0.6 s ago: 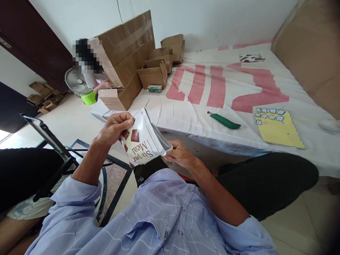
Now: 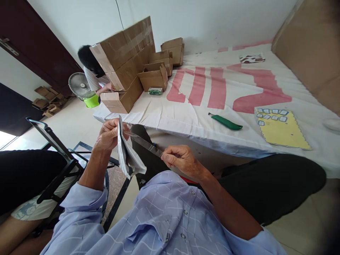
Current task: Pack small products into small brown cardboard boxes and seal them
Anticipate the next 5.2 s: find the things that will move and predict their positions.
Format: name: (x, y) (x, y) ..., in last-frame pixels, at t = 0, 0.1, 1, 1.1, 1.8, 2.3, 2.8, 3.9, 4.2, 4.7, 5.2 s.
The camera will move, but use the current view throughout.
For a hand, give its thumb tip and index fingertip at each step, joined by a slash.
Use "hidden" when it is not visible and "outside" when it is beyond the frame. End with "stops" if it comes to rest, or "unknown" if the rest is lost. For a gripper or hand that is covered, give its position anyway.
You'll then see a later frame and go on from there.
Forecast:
white Super Meal pouch: (127, 151) (125, 153) (133, 184) (133, 184) (123, 191) (137, 153) (153, 158) (158, 166) (159, 167) (161, 166) (162, 167)
clear tape strip: (146, 145) (146, 146) (151, 154) (151, 154) (149, 163) (154, 155) (160, 164) (164, 173) stops
left hand: (120, 128)/(121, 131) (117, 129)/(120, 132) (113, 149)/(118, 150) (111, 151)/(117, 149) (103, 154)/(110, 148) (124, 133)/(124, 135) (151, 144)/(147, 148) (159, 162)/(156, 165) (158, 164)/(153, 167) (159, 164)/(158, 167) (160, 164)/(158, 168)
right hand: (162, 155)/(165, 163) (162, 157)/(164, 164) (176, 155)/(172, 156) (174, 157)/(170, 159) (172, 164)/(166, 168) (168, 165)/(164, 170) (166, 166)/(170, 175) (167, 169)/(169, 175) stops

